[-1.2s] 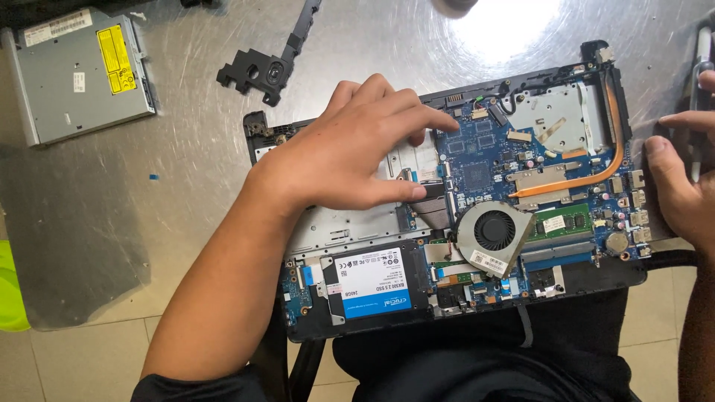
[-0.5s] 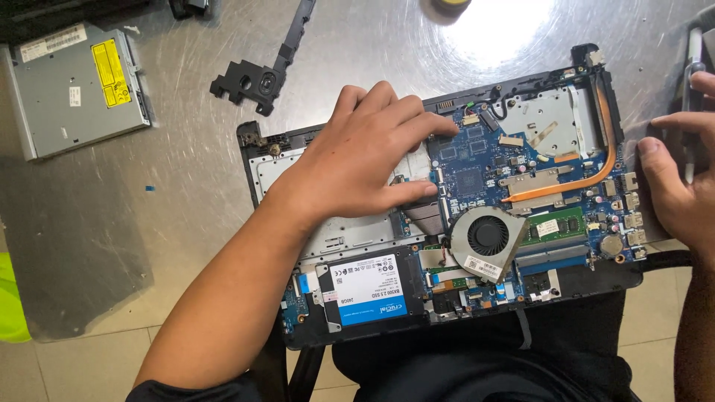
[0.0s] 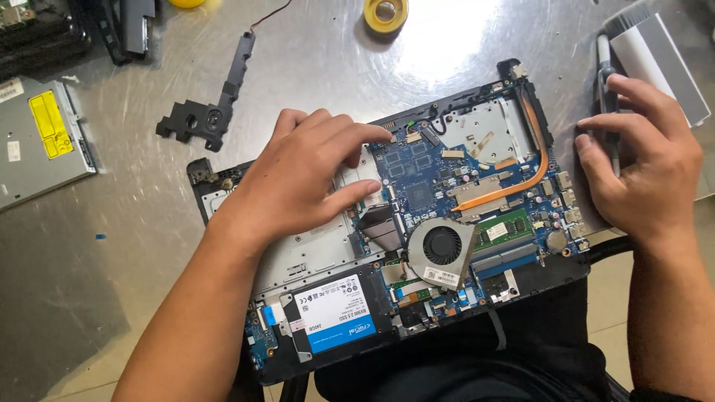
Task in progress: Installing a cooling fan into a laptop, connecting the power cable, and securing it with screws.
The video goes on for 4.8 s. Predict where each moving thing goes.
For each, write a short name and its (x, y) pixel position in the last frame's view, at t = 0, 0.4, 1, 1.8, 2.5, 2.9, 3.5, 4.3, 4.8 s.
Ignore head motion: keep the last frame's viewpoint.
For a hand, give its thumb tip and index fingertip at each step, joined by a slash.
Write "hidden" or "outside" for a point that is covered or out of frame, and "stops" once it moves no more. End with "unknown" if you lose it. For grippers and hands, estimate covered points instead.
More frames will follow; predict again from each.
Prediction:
gray pen-style soldering iron: (608, 98) (608, 98) (608, 98) (604, 91) (637, 47) outside outside outside (464, 4)
left hand: (378, 194)/(388, 142) (374, 175)/(385, 142) (370, 167)/(377, 138) (329, 132)/(334, 82) (349, 130)/(340, 64) (335, 36)/outside (327, 53)/(303, 66) (324, 54)/(294, 95) (336, 70)/(311, 97)
right hand: (587, 134)/(588, 122) (597, 131)/(602, 114) (604, 126)/(613, 105) (584, 132)/(591, 109) (629, 114)/(629, 98) outside outside outside (465, 5)/outside

